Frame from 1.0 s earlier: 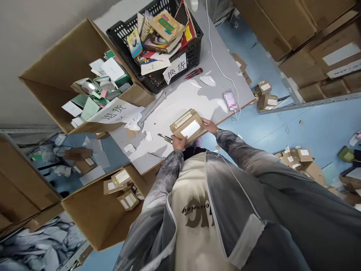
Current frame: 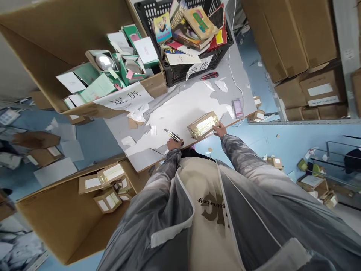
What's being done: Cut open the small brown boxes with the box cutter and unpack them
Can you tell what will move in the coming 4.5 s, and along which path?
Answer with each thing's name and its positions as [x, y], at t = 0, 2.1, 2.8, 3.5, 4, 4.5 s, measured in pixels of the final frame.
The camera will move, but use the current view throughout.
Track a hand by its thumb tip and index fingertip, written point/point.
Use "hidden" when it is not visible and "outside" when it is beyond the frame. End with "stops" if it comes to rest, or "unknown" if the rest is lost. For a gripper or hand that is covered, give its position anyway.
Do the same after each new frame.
small brown cardboard box: [203, 126] [199, 126] [197, 127] [197, 127] [195, 126] [196, 121]
black and yellow box cutter: [174, 135] [202, 125] [189, 138] [189, 138] [187, 135] [170, 140]
left hand: [181, 141]/[175, 140] [201, 129]/[196, 127] [189, 142]/[184, 141] [189, 142]/[184, 143] [191, 139]/[184, 137] [172, 147]/[165, 143]
right hand: [211, 125]/[213, 122] [204, 125]/[204, 120] [205, 124]/[206, 122] [202, 128]/[198, 119] [198, 127]/[194, 117] [198, 120]/[197, 112]

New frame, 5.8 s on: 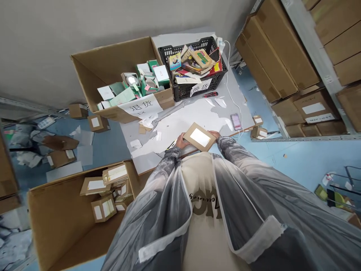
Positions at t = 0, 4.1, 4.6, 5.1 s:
small brown cardboard box: [200, 138] [215, 128] [210, 131] [210, 134]
left hand: [193, 143]/[188, 134] [213, 136]/[200, 127] [205, 135]/[204, 133] [221, 143]/[220, 144]
right hand: [205, 126]/[206, 133] [227, 122]/[220, 125] [223, 124]/[216, 128] [220, 122]/[210, 130]

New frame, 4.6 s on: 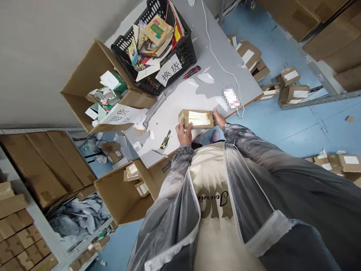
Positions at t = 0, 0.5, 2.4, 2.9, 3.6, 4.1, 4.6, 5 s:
small brown cardboard box: [196, 120] [197, 124] [205, 119] [203, 121] [195, 122] [195, 124] [191, 124] [191, 124]
black and yellow box cutter: [166, 140] [166, 140] [160, 142] [160, 135] [184, 124] [176, 128] [165, 140] [161, 141]
left hand: [190, 126]/[191, 123] [209, 132]/[211, 132] [175, 137]/[169, 134] [167, 137]/[171, 135] [190, 129]/[195, 121] [181, 136]/[185, 127] [175, 142]/[177, 136] [173, 140]/[173, 133]
right hand: [211, 107]/[207, 113] [204, 107]/[199, 118] [211, 113]/[213, 108] [206, 117]/[213, 104] [203, 118]/[206, 116] [206, 119]/[206, 121] [199, 124]/[193, 113] [188, 125]/[186, 115]

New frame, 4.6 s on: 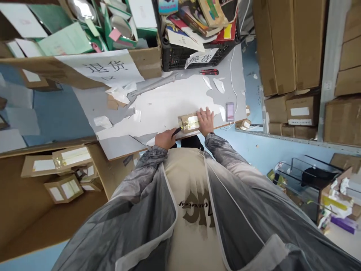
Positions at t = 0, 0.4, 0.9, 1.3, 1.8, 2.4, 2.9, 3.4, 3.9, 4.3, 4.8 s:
small brown cardboard box: [192, 122] [192, 122] [193, 121] [193, 122] [192, 122] [192, 123] [194, 116] [192, 115] [190, 110] [190, 110] [190, 113]
black and yellow box cutter: [176, 132] [173, 129] [174, 133] [174, 137] [174, 136] [173, 135] [169, 125] [173, 130] [172, 127] [174, 126] [180, 129]
left hand: [175, 135]/[175, 129] [172, 133]/[170, 124] [173, 138]/[171, 130] [173, 143]/[173, 135] [172, 142]/[174, 134] [171, 139]/[171, 132] [168, 129]/[164, 122] [176, 133]/[169, 128] [172, 127]/[168, 125] [174, 126]/[170, 123] [182, 135]/[176, 129]
right hand: [200, 124]/[198, 112] [190, 122]/[189, 111] [188, 122]/[188, 112] [189, 118]/[189, 112] [192, 108]/[195, 111] [192, 134]/[190, 124] [185, 122]/[191, 115] [192, 110]/[191, 109] [182, 115]/[182, 108] [179, 117]/[174, 104] [177, 113]/[175, 105]

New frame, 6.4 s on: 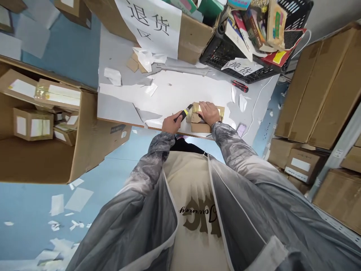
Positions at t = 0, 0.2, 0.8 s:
left hand: [181, 115]/[181, 112] [182, 119]/[182, 114] [184, 125]/[184, 117]

